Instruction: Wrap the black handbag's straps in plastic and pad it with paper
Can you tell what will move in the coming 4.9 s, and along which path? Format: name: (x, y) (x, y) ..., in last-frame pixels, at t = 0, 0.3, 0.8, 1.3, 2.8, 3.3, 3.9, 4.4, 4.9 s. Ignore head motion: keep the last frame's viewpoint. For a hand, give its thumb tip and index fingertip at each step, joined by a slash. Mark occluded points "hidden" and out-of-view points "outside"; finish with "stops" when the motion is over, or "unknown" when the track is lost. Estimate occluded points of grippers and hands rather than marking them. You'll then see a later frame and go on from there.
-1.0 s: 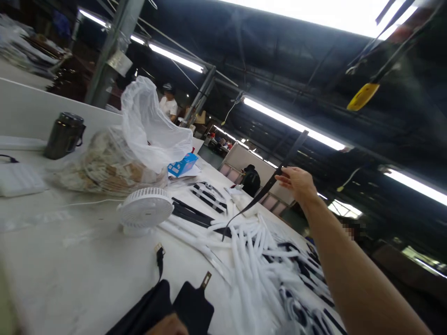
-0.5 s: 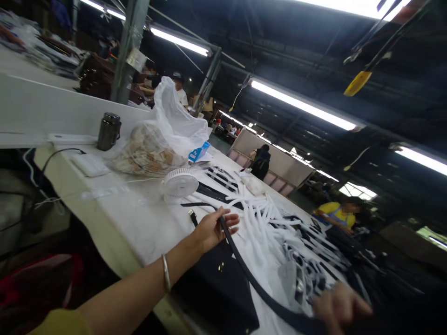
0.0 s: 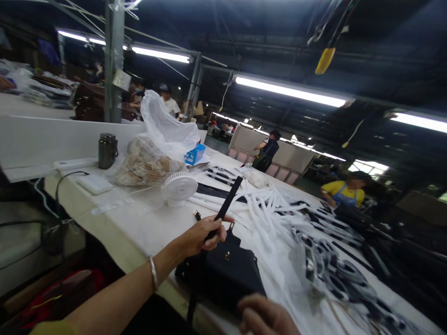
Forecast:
black handbag: (225, 272) (225, 272) (225, 272) (225, 272) (225, 272) (225, 272) (224, 266) (231, 257) (220, 282)
black shoulder strap: (205, 251) (211, 268) (204, 271) (204, 277) (213, 274) (171, 271) (181, 275) (189, 278) (252, 270)
left hand: (225, 221)/(232, 222) (225, 263)/(233, 271) (224, 249)/(228, 257) (220, 261)/(224, 262) (184, 264)/(184, 265) (238, 268)/(244, 253) (237, 233)/(230, 238) (237, 226)/(237, 229) (251, 275)/(259, 266)

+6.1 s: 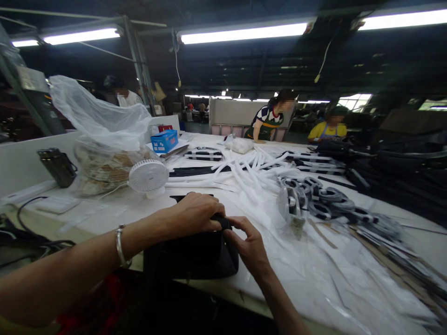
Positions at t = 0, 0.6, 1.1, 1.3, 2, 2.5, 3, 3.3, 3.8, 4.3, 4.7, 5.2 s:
black shoulder strap: (152, 265) (150, 275) (153, 278) (155, 279) (156, 274) (155, 274) (153, 275) (156, 275) (155, 260) (155, 262) (155, 265) (155, 269)
left hand: (219, 224)/(223, 221) (214, 229)/(217, 225) (212, 231)/(216, 226) (211, 231)/(215, 230) (209, 223)/(210, 226) (207, 226)/(210, 226) (204, 225)/(207, 226) (201, 224)/(204, 225) (205, 222)/(202, 223) (208, 228)/(209, 219) (204, 230)/(207, 218) (201, 232)/(205, 222)
right hand: (228, 231)/(225, 221) (221, 236)/(218, 226) (217, 234)/(214, 224) (216, 234)/(211, 227) (219, 234)/(216, 223) (218, 229)/(214, 223) (217, 230)/(213, 224) (215, 230)/(210, 225) (211, 225)/(205, 219) (214, 225)/(209, 224) (210, 227)/(206, 222) (210, 229)/(205, 221)

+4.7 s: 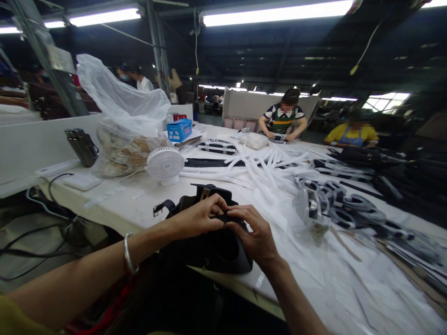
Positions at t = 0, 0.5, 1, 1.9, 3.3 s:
black shoulder strap: (175, 253) (174, 257) (172, 261) (179, 252) (184, 253)
left hand: (224, 225)/(226, 212) (220, 226)/(225, 216) (217, 224)/(225, 218) (221, 226)/(221, 213) (228, 219)/(231, 220)
right hand: (230, 222)/(226, 216) (228, 224)/(224, 215) (227, 223)/(221, 222) (226, 223)/(221, 212) (242, 229)/(241, 216)

